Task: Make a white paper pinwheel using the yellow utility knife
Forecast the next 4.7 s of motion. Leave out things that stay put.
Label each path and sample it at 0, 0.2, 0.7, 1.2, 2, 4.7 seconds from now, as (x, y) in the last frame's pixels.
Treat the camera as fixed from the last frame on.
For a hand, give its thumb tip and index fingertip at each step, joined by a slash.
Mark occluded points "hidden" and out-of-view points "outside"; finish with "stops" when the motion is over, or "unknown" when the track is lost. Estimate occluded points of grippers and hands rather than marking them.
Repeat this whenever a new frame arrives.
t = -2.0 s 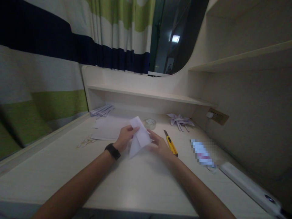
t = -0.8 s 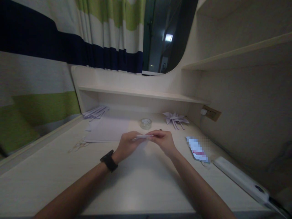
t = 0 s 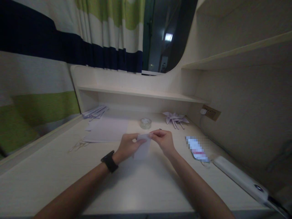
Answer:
folded white paper: (142, 147) (143, 149) (144, 136) (143, 138) (146, 145) (135, 147)
left hand: (145, 140)/(144, 140) (146, 140)/(146, 141) (145, 137)/(146, 137) (141, 137)/(146, 135) (148, 135)/(145, 139) (138, 136)/(136, 139)
right hand: (149, 135)/(149, 134) (149, 134)/(149, 135) (148, 135)/(149, 135) (148, 138)/(147, 136) (151, 132)/(150, 135) (144, 144)/(145, 147)

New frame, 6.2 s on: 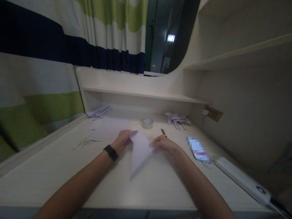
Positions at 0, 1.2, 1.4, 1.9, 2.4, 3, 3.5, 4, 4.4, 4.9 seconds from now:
folded white paper: (140, 151) (151, 163) (148, 157) (144, 150) (146, 157) (152, 152) (148, 152) (150, 167) (144, 163) (146, 160)
left hand: (138, 132)/(136, 134) (143, 146)/(141, 149) (140, 143)/(138, 146) (135, 139)/(133, 142) (142, 147)/(137, 151) (139, 145)/(139, 147) (138, 139)/(137, 143) (143, 154)/(142, 156) (138, 150)/(137, 151) (141, 149)/(138, 152)
right hand: (150, 145)/(152, 147) (149, 148)/(149, 150) (152, 145)/(152, 147) (158, 138)/(156, 140) (147, 145)/(148, 146) (153, 140)/(154, 142) (150, 140)/(151, 142) (147, 153)/(148, 155) (156, 151)/(155, 153) (146, 149)/(147, 149)

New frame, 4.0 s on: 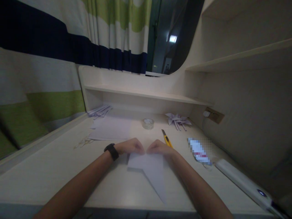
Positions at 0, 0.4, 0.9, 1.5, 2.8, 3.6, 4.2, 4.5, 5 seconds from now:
folded white paper: (151, 168) (144, 163) (147, 160) (156, 154) (143, 159) (146, 158) (151, 155) (152, 154) (147, 163)
left hand: (144, 154)/(143, 157) (139, 150)/(138, 152) (142, 149)/(139, 152) (135, 143)/(135, 146) (139, 148)/(138, 150) (143, 147)/(142, 148) (140, 145)/(139, 147) (136, 140)/(135, 144) (142, 150)/(141, 153)
right hand: (148, 154)/(149, 156) (156, 151)/(156, 154) (147, 149)/(147, 150) (156, 143)/(157, 145) (158, 150)/(157, 152) (148, 147)/(148, 147) (152, 144)/(152, 146) (152, 144)/(153, 146) (146, 150)/(146, 152)

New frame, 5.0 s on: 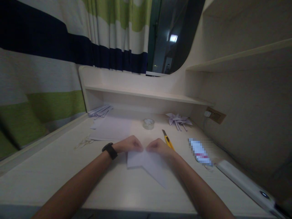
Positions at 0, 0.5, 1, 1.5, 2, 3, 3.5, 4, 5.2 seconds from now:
folded white paper: (148, 163) (145, 163) (143, 138) (144, 141) (144, 143) (149, 151) (153, 155) stops
yellow utility knife: (168, 141) (168, 141) (167, 139) (161, 134) (151, 142) (159, 155) (162, 158) (160, 160) (160, 160)
left hand: (143, 150)/(142, 153) (142, 151)/(141, 153) (137, 140)/(138, 135) (141, 145)/(141, 140) (143, 142)/(141, 139) (147, 151)/(148, 145) (152, 156)/(156, 150) stops
right hand: (147, 151)/(147, 152) (151, 152)/(151, 154) (165, 137)/(168, 133) (163, 137)/(163, 132) (152, 145)/(151, 142) (161, 157)/(158, 154) (165, 160)/(161, 156) (165, 162)/(160, 159) (161, 162)/(160, 160)

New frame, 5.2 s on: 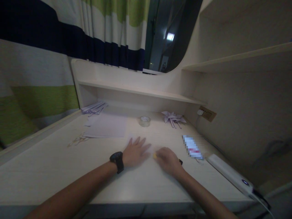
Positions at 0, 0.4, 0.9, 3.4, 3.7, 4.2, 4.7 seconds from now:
folded white paper: (150, 153) (147, 153) (147, 153) hidden (144, 145) (146, 154) (152, 153)
yellow utility knife: (156, 156) (155, 156) (155, 157) (167, 149) (166, 150) (162, 152) (160, 155)
left hand: (149, 154)/(151, 145) (144, 151)/(144, 142) (144, 153)/(144, 143) unknown
right hand: (157, 158)/(156, 156) (156, 158)/(155, 158) (156, 159)/(154, 158) (167, 150)/(166, 150) (167, 151)/(166, 150) (162, 154)/(161, 154) (160, 156)/(161, 158)

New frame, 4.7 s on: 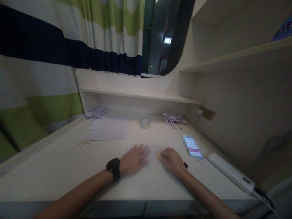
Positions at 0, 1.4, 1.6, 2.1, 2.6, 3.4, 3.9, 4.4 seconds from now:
folded white paper: (151, 153) (147, 153) (147, 153) (147, 157) (148, 158) (146, 154) (140, 152) (140, 152)
yellow utility knife: (159, 155) (155, 164) (155, 163) (153, 164) (154, 163) (160, 169) (170, 160) (163, 135)
left hand: (148, 162)/(151, 151) (149, 160)/(144, 149) (149, 160)/(144, 148) (146, 159)/(149, 151) (145, 157)/(149, 151) (144, 153)/(142, 143) (138, 156)/(134, 149) (138, 154)/(131, 150)
right hand: (160, 156)/(160, 158) (156, 165)/(155, 165) (155, 164)/(155, 163) (154, 165)/(153, 164) (155, 165)/(153, 164) (159, 170)/(157, 168) (176, 163)/(172, 162) (161, 138)/(166, 138)

